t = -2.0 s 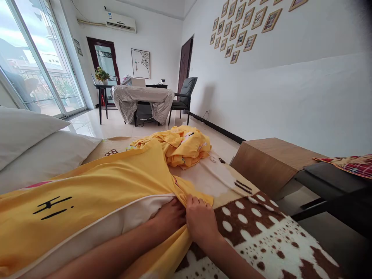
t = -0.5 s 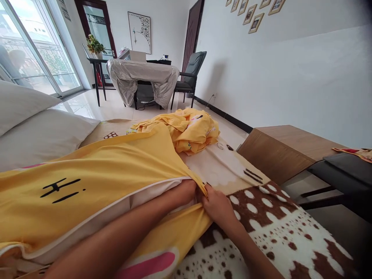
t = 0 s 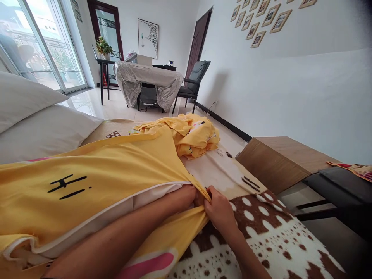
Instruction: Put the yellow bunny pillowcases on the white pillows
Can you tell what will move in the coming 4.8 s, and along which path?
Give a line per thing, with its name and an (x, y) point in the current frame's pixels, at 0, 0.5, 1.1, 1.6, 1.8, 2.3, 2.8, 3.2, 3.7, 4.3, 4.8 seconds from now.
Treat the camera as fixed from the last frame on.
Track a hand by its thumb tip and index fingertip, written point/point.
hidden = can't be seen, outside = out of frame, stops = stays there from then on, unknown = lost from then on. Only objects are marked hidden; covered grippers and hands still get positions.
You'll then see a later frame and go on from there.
right hand: (209, 200)/(205, 198) (200, 198)/(201, 195) (205, 196)/(202, 196) (200, 192)/(200, 188) (199, 197)/(201, 192) (203, 195)/(199, 190) (203, 192)/(202, 189) (200, 196)/(199, 191) (204, 196)/(204, 198) (205, 195)/(201, 192) (206, 194)/(202, 190)

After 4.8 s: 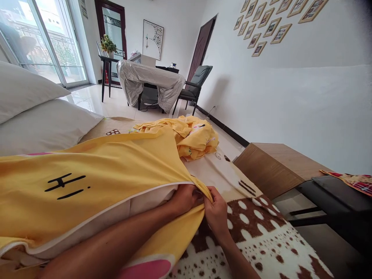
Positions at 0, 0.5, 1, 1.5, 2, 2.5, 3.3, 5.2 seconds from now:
left hand: (201, 194)/(206, 192) (200, 192)/(203, 187) (201, 190)/(202, 184) (203, 191)/(200, 184) (199, 192)/(199, 187) (201, 193)/(201, 187) (200, 188)/(201, 187) (198, 182)/(197, 175)

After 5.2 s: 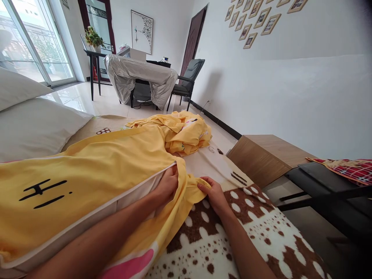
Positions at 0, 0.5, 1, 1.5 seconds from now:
left hand: (189, 176)/(188, 169) (188, 176)/(190, 174) (184, 173)/(183, 169) (186, 179)/(192, 178)

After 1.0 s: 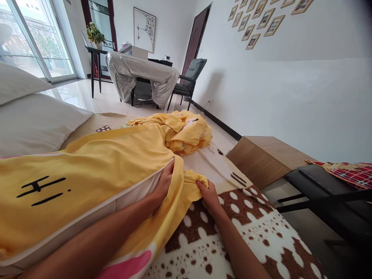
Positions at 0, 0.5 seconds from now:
left hand: (184, 173)/(183, 168) (186, 179)/(192, 178)

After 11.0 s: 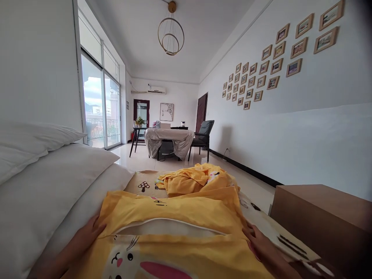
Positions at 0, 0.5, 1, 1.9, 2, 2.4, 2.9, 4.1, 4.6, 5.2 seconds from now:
yellow bunny pillowcase: (171, 240) (172, 249) (169, 253) (168, 235) (169, 235) (170, 240) (167, 252) (176, 243) stops
white pillow: (170, 229) (171, 230) (168, 232) (169, 241) stops
left hand: (104, 219)/(101, 214) (98, 232)/(95, 235) (114, 227)/(118, 226) (110, 241)/(110, 250) (109, 238)/(109, 246) (110, 251)/(115, 257) (104, 250)/(104, 257) (237, 253)/(240, 259) (237, 258)/(238, 266) (236, 249)/(241, 258)

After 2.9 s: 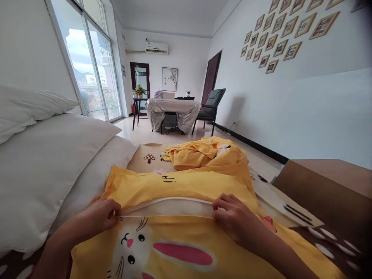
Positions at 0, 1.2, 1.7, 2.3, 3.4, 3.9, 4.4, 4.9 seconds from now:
yellow bunny pillowcase: (177, 221) (185, 211) (184, 211) (184, 213) (183, 217) stops
left hand: (114, 218)/(116, 222) (248, 222)/(250, 226) (248, 226)/(249, 232) (247, 218)/(251, 225) (246, 216)/(245, 223) stops
right hand: (218, 216)/(217, 225) (258, 220)/(251, 218) (259, 217)/(257, 220) (258, 219)/(256, 223) (252, 218)/(248, 219) (257, 214)/(254, 217) (257, 220)/(255, 222) (253, 219)/(249, 216)

